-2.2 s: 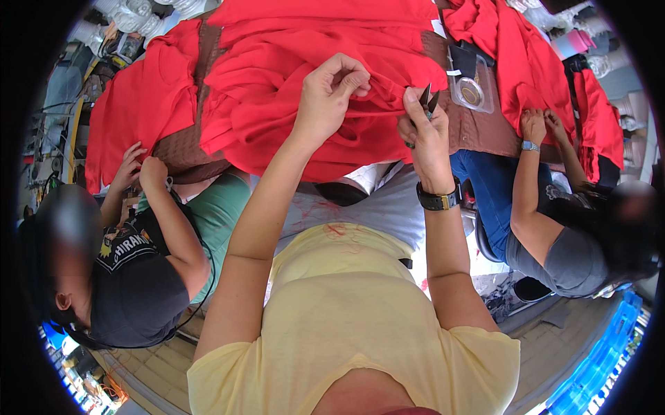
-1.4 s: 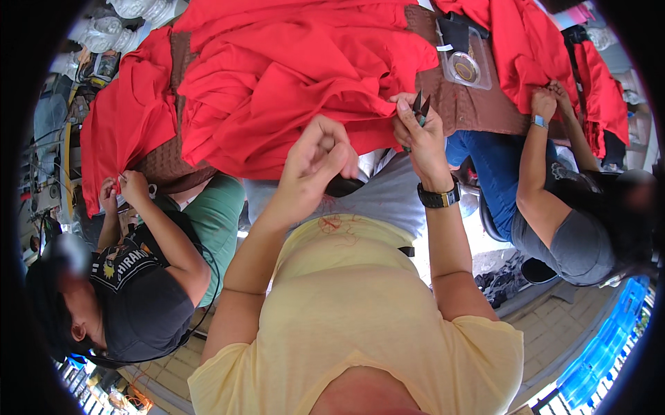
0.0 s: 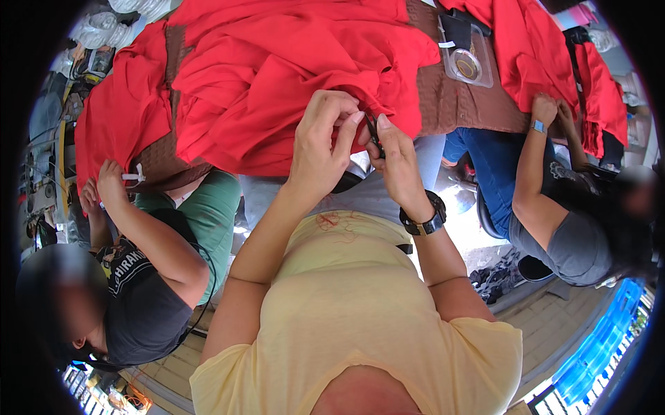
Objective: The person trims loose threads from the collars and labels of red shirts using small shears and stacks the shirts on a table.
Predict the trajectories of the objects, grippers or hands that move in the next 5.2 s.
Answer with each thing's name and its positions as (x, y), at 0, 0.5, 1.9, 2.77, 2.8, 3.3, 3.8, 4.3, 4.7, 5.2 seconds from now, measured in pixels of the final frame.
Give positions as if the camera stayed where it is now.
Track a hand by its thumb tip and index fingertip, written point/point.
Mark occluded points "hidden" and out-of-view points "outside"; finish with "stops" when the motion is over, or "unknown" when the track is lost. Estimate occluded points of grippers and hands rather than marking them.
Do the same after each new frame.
red shirt: (291, 91) (296, 94) (292, 88) (295, 100) (296, 99) (281, 74) (291, 91) (295, 91) (291, 92) (289, 86)
small black thread shears: (375, 136) (384, 125) (381, 106) (401, 73) (403, 73) outside outside (440, 97) (365, 92) (361, 22)
left hand: (357, 117)/(354, 114) (359, 139)/(356, 136) (323, 88)/(317, 61) (250, 44)/(242, 42) (257, 49)/(245, 45) (175, 59)/(177, 43) (241, 66)/(227, 36) (219, 99)/(214, 91) (203, 98)/(201, 85) (235, 58)/(243, 55)
right hand: (385, 115)/(364, 143) (389, 110)/(380, 139) (357, 94)/(366, 81) (380, 64)/(364, 73) (377, 66)/(367, 75) outside (365, 0)/outside (407, 91)/(411, 84) (333, 90)/(336, 51) (333, 25)/(327, 38)

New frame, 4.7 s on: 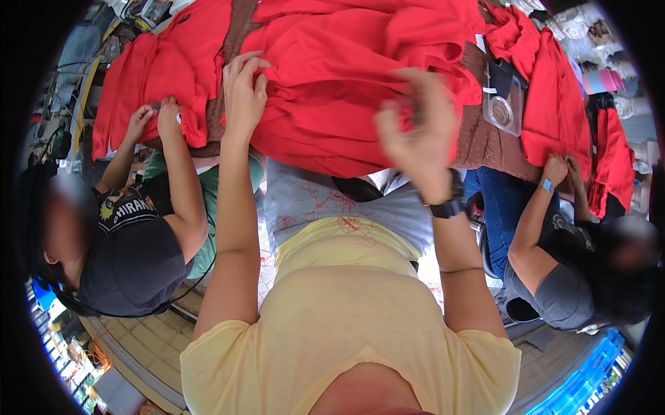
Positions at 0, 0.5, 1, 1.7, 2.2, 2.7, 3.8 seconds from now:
red shirt: (343, 93) (353, 86) (349, 74) (364, 83) (364, 63) (367, 70) (361, 82)
small black thread shears: (418, 110) (428, 52) (459, 100) (420, 150) (341, 139) (507, 32) (467, 104)
left hand: (261, 72)/(263, 60) (313, 45)/(319, 45) (211, 21)/(200, 9) (336, 12)/(346, 17) unknown
right hand: (391, 101)/(404, 69) (406, 46)/(396, 55) (435, 85)/(444, 84) (388, 146)/(397, 131) (312, 133)/(324, 111) (490, 26)/(485, 23) (447, 95)/(449, 85)

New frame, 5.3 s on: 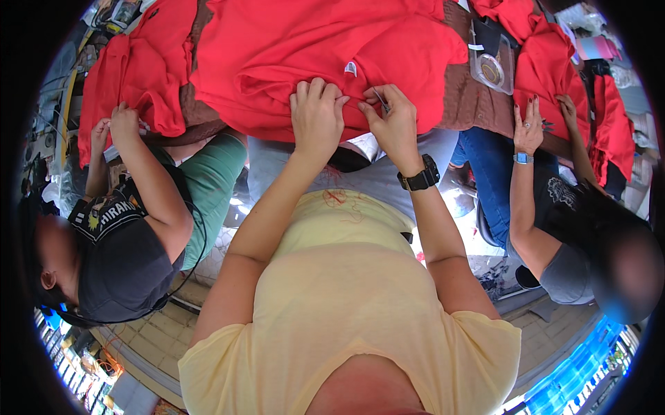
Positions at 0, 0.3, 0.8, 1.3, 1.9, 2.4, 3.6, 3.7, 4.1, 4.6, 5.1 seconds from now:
small black thread shears: (382, 102) (373, 122) (346, 135) (342, 130) (342, 129) (369, 128) (361, 126) (352, 130) (346, 121) (343, 126) (357, 123)
left hand: (346, 98)/(335, 93) (331, 110)/(328, 115) (320, 120)/(319, 120) (324, 123)/(324, 124) (324, 121)/(323, 121) (326, 113)/(307, 97) (325, 102)/(320, 98) (319, 102)/(317, 100) (329, 113)/(327, 112) (319, 114)/(317, 113) (312, 109)/(312, 99)
right hand: (364, 105)/(370, 95) (356, 119)/(361, 106) (348, 116)/(342, 146) (335, 106)/(337, 140) (332, 106)/(336, 135) (349, 125)/(358, 101) (341, 118)/(343, 130) (346, 111)/(342, 138) (347, 93)/(340, 131) (346, 99)/(342, 141) (351, 108)/(350, 126)

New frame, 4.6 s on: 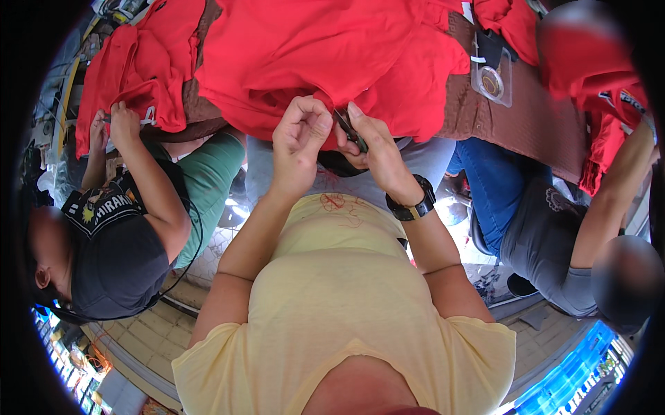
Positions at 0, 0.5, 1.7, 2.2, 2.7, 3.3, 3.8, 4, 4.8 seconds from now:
red shirt: (324, 64) (325, 63) (324, 58) (325, 54) (327, 51) (327, 58) stops
small black thread shears: (351, 131) (365, 128) (432, 84) (445, 84) (423, 99) (428, 111) (421, 121) (420, 123) (418, 126)
left hand: (327, 117)/(325, 117) (321, 113)/(322, 102) (332, 153)/(329, 155) (355, 43)/(344, 43) (390, 85)/(395, 76) (362, 166)/(365, 160) (387, 103)/(394, 99) (381, 99)/(380, 97) (373, 100)/(370, 100)
right hand: (355, 104)/(349, 146) (360, 113)/(357, 131) (414, 71)/(409, 82) (429, 71)/(416, 76) (407, 88)/(395, 94) (414, 104)/(406, 110) (405, 110)/(399, 118) (403, 112)/(398, 124) (399, 117)/(393, 128)

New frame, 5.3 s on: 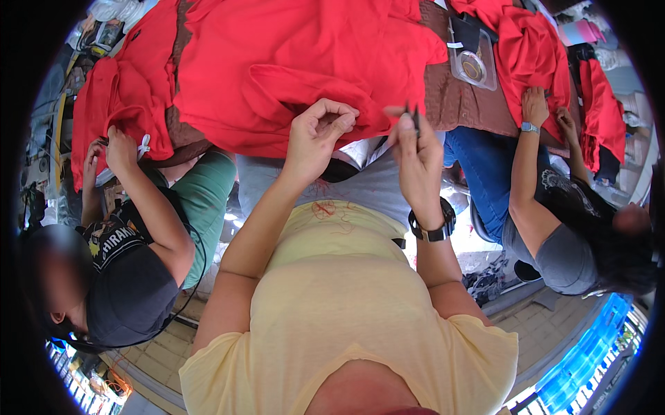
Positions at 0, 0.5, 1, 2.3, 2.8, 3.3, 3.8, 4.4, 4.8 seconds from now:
red shirt: (301, 75) (300, 77) (301, 76) (305, 73) (301, 66) (303, 74) (307, 75) (320, 72) (318, 72)
small black thread shears: (414, 120) (373, 145) (374, 145) (439, 54) (421, 27) (432, 41) (439, 89) (434, 86) (449, 70)
left hand: (350, 116)/(353, 114) (349, 125)/(351, 120) (353, 130)/(355, 126) (338, 96)/(327, 68) (348, 100)/(338, 79) (366, 156)/(369, 145) (329, 162)/(341, 147) (300, 47)/(320, 5) (293, 48)/(319, 4)
right hand: (398, 119)/(385, 121) (375, 126)/(364, 151) (373, 125)/(366, 152) (415, 44)/(418, 49) (396, 23)/(403, 28) (411, 38)/(415, 37) (420, 88)/(411, 76) (416, 85)/(422, 62) (415, 65)/(431, 51)

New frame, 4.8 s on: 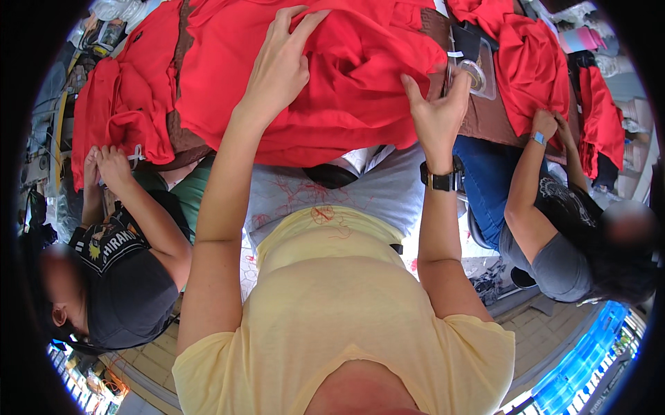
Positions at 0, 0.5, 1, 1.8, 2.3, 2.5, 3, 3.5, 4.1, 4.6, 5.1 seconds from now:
red shirt: (317, 83) (315, 80) (299, 80) (302, 76) (302, 76) (303, 75) (303, 73) (297, 77) (296, 78) (293, 77) (291, 82)
small black thread shears: (448, 81) (512, 40) (336, 55) (342, 34) (344, 31) (343, 30) (348, 28) (351, 30) (288, 39) (445, 16) (326, 98)
left hand: (292, 58)/(318, 13) (205, 88)/(219, 46) (271, 76)/(266, 64) (291, 51)/(291, 51) (297, 60)/(294, 54) (283, 51)/(285, 53) (321, 53)/(313, 48) (295, 144)/(296, 124) (201, 82)/(206, 86) (195, 136)/(204, 115) (260, 129)/(259, 107)
right hand: (414, 75)/(430, 61) (481, 22)/(486, 19) (324, 62)/(327, 44) (321, 32)/(327, 48) (324, 29)/(327, 44) (323, 28)/(335, 43) (330, 28)/(338, 41) (331, 29)/(337, 40) (283, 48)/(282, 33) (431, 14)/outside (319, 111)/(318, 91)

